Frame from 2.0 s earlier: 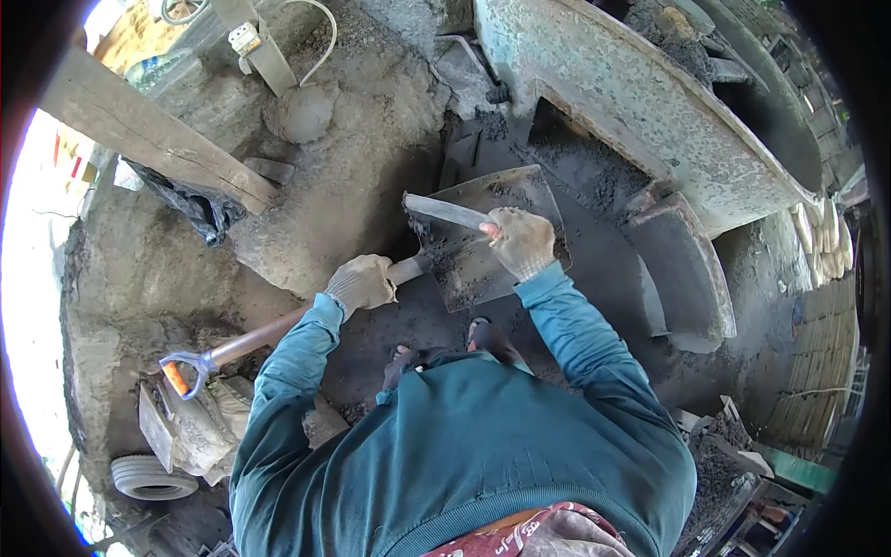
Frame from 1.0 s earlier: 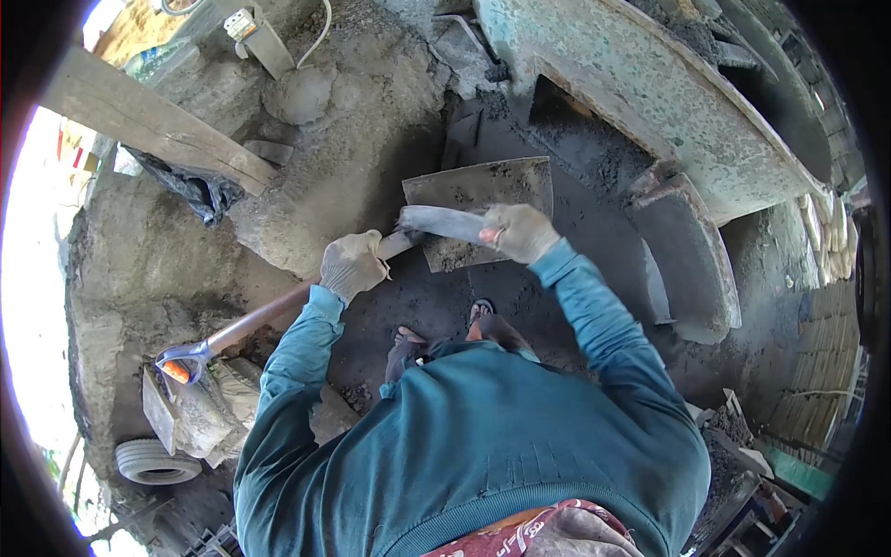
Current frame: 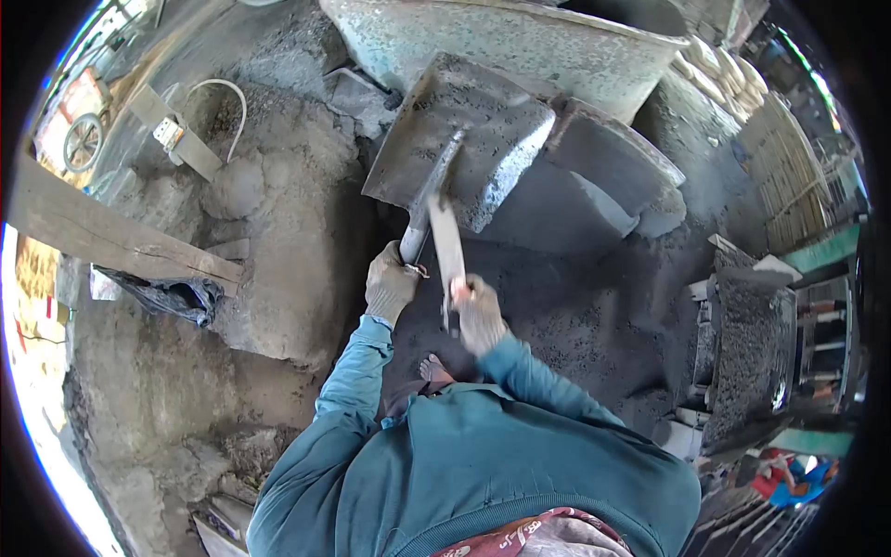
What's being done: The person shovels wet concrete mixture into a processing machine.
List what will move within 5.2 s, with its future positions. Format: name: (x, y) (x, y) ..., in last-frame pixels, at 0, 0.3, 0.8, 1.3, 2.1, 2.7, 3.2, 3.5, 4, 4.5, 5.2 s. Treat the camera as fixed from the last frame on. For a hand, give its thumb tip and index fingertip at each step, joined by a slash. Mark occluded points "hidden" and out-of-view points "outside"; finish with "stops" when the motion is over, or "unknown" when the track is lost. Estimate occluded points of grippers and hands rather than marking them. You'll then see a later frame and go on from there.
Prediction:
shovel with wooden shaft and blue grip: (412, 244) (430, 244) (457, 245) (465, 257) (451, 243) (470, 241) (487, 259) (476, 286) (479, 282) (467, 303) (431, 305)
flat metal scraper blade: (450, 253) (471, 256) (606, 224) (559, 247) (593, 228) (614, 262) (570, 296) (649, 247) (621, 237) (536, 289) (492, 314)
left hand: (416, 264)/(405, 250) (441, 271)/(436, 254) (467, 268)/(451, 245) (461, 281)/(457, 258) (449, 265)/(444, 243) (466, 258)/(463, 239) (482, 281)/(479, 258) (473, 308)/(464, 288) (479, 308)/(462, 297) (465, 323)/(462, 323) (425, 322)/(416, 313)
right hand: (456, 279)/(450, 288) (483, 288)/(471, 298) (629, 241)/(632, 225) (590, 239)/(587, 235) (628, 216)/(627, 224) (632, 258)/(640, 255) (599, 289)/(599, 276) (666, 269)/(669, 258) (629, 269)/(630, 272) (558, 307)/(560, 290) (520, 333)/(519, 313)

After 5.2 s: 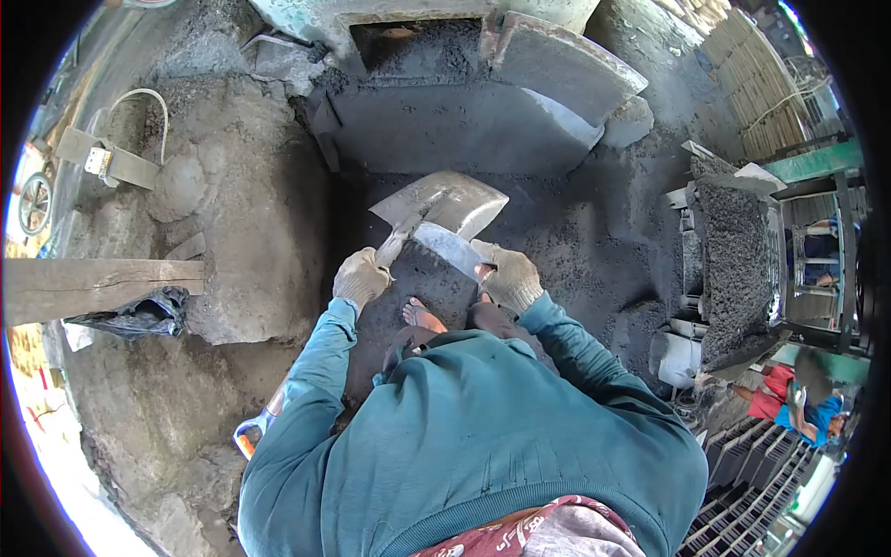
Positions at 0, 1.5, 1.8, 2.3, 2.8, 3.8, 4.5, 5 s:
shovel with wooden shaft and blue grip: (388, 252) (348, 285) (350, 279) (317, 324) (275, 306) (589, 138) (697, 426) (756, 443)
flat metal scraper blade: (452, 249) (399, 175) (404, 182) (315, 189) (172, 232) hidden hidden hidden
left hand: (385, 271)/(375, 263) (353, 295)/(340, 287) (351, 287)/(345, 279) (319, 332)/(314, 331) (287, 325)/(274, 323) (612, 161)/(610, 146) (699, 394)/(695, 406) (733, 418)/(726, 436)
right hand: (486, 265)/(482, 243) (417, 181)/(414, 170) (425, 199)/(427, 183) (323, 192)/(326, 186) (185, 236)/(183, 231) (588, 398)/(601, 405) outside unknown

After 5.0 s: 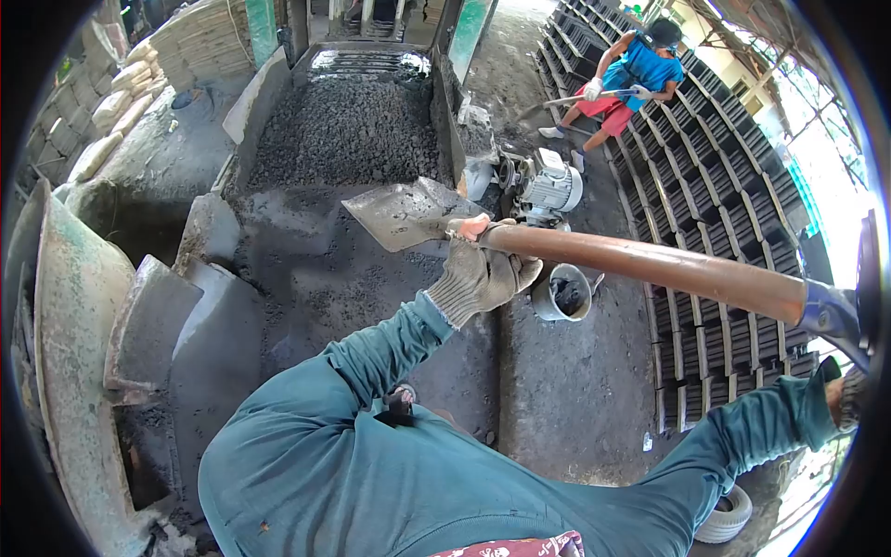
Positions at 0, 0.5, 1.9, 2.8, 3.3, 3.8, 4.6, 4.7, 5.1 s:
shovel with wooden shaft and blue grip: (504, 238) (412, 99) outside (451, 184) (391, 52) (355, 36) (328, 40) (327, 55) (318, 132)
left hand: (484, 215)/(511, 223) (419, 138)/(445, 141) (386, 22)/(393, 24) (460, 185)/(494, 228) (417, 106)/(433, 114) (396, 72)/(398, 81) (391, 74)/(400, 86) (398, 86)/(410, 102) (377, 152)/(386, 177)

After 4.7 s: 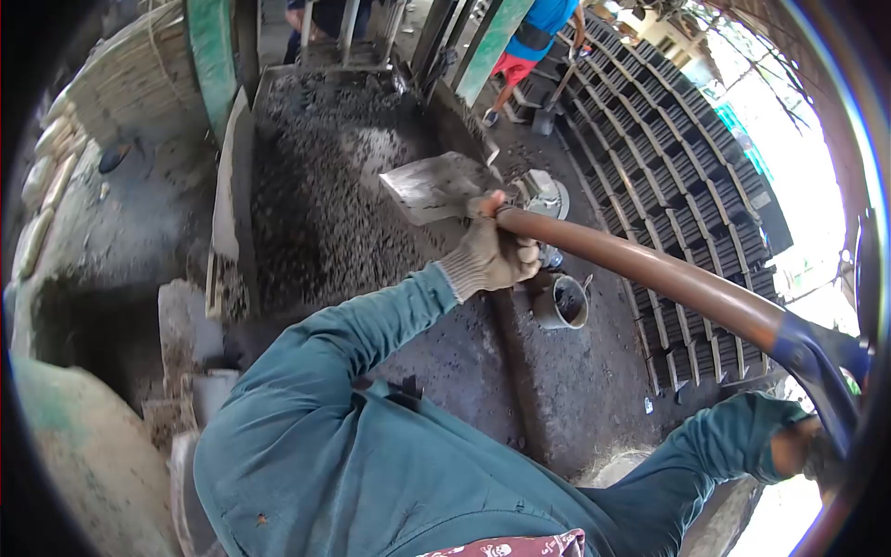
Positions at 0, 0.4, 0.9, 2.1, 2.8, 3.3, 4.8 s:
shovel with wooden shaft and blue grip: (518, 223) (567, 378) (358, 176) (284, 255) (419, 273) (410, 318) (467, 395)
left hand: (494, 189)/(524, 223) (531, 317)/(562, 354) (343, 149)/(373, 163) (319, 213)/(368, 240) (424, 256)/(430, 271) (425, 314)/(421, 319) (495, 441)/(499, 438)

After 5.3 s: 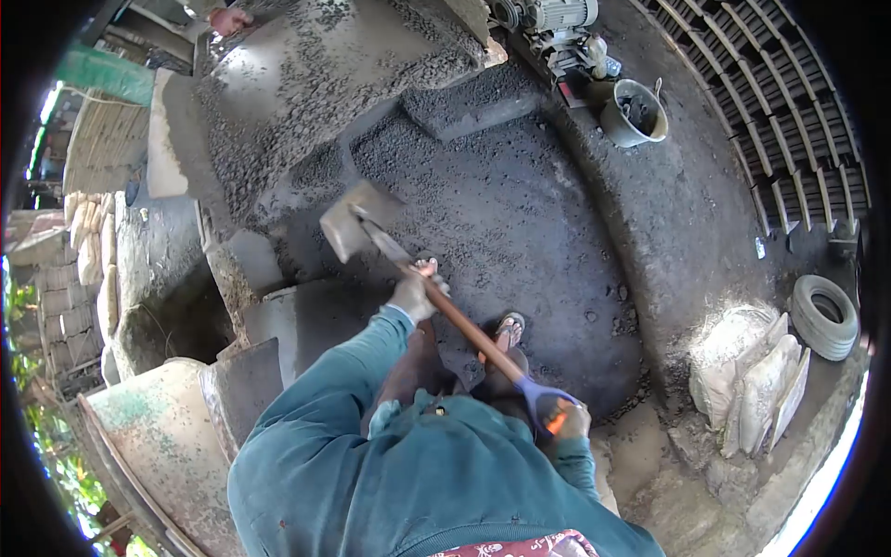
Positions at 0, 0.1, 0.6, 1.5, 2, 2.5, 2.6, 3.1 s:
shovel with wooden shaft and blue grip: (432, 292) (410, 266) (436, 202) (468, 167) (470, 206) (431, 167) (442, 173) (419, 230)
left hand: (428, 264)/(427, 265) (394, 233)/(395, 236) (429, 190)/(430, 197) (457, 156)/(460, 165) (472, 207)/(472, 213) (434, 169)/(438, 176) (447, 182)/(450, 189) (429, 251)/(427, 253)
right hand: (560, 402)/(561, 401) (525, 354)/(525, 351) (517, 264)/(528, 250) (508, 221)/(520, 219) (522, 255)/(522, 254) (453, 239)/(467, 209) (466, 255)/(484, 222) (445, 323)/(454, 311)

